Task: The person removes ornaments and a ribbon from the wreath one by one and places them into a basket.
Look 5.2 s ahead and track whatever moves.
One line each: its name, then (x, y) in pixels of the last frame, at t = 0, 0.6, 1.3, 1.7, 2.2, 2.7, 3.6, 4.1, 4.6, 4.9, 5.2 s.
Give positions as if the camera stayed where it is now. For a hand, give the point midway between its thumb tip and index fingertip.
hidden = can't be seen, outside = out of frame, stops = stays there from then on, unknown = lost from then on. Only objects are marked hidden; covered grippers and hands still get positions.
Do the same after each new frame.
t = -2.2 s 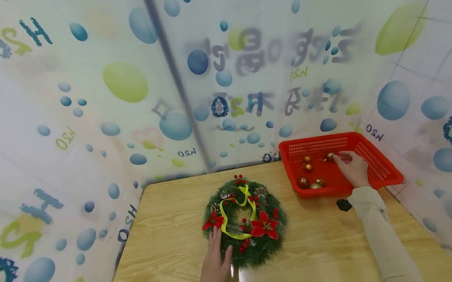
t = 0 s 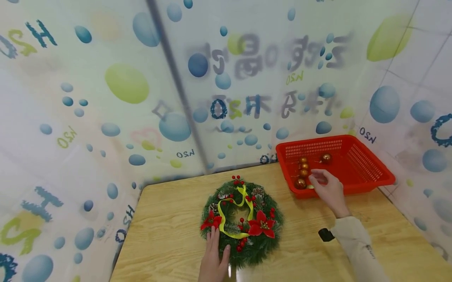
right hand: (307, 174) (302, 180) (292, 189) (285, 197) (279, 204) (270, 209) (266, 214) (267, 210) (267, 209) (265, 208) (254, 206)

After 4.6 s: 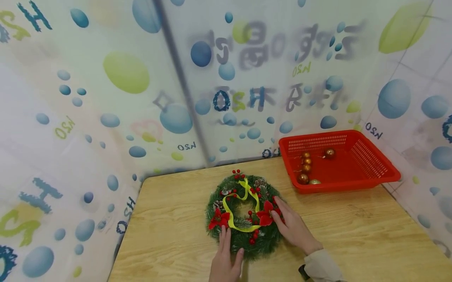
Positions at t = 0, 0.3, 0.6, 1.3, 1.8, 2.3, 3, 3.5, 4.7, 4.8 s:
yellow ribbon: (242, 201) (242, 201) (242, 201) (242, 201) (240, 200) (240, 199) (241, 199) (241, 200) (231, 199) (231, 200)
right hand: (269, 204) (268, 203) (257, 201) (249, 199) (250, 200) (253, 198) (251, 202) (250, 198) (228, 201) (227, 202)

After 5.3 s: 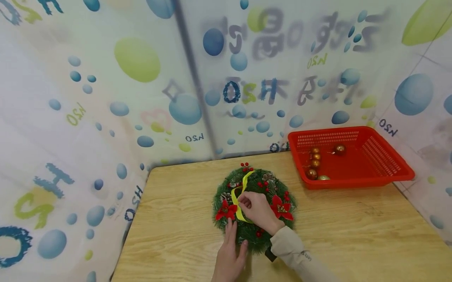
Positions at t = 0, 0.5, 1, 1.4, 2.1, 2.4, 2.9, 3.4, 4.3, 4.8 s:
yellow ribbon: (239, 196) (240, 196) (240, 195) (241, 193) (240, 193) (240, 192) (240, 193) (241, 193) (242, 195) (245, 188)
right hand: (234, 203) (233, 207) (235, 204) (235, 202) (233, 204) (233, 206) (233, 206) (233, 202) (234, 188) (240, 178)

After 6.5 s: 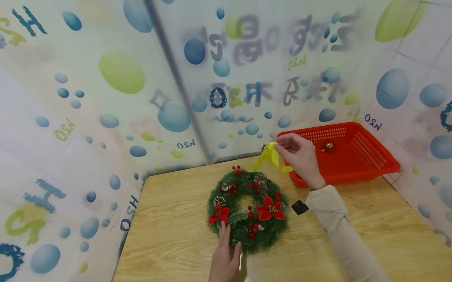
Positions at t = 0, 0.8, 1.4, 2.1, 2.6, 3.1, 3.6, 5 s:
yellow ribbon: (271, 157) (284, 142) (308, 135) (329, 134) (335, 133) (337, 138) (334, 151) (321, 166)
right hand: (272, 143) (291, 126) (313, 113) (332, 113) (339, 113) (340, 119) (339, 132) (324, 138)

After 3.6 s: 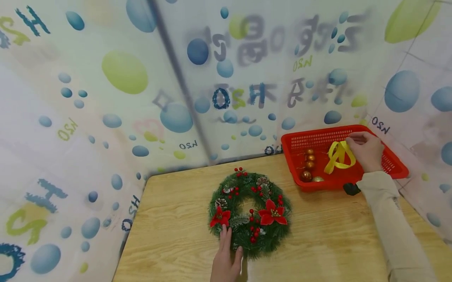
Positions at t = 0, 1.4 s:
yellow ribbon: (340, 155) (326, 170)
right hand: (346, 135) (330, 141)

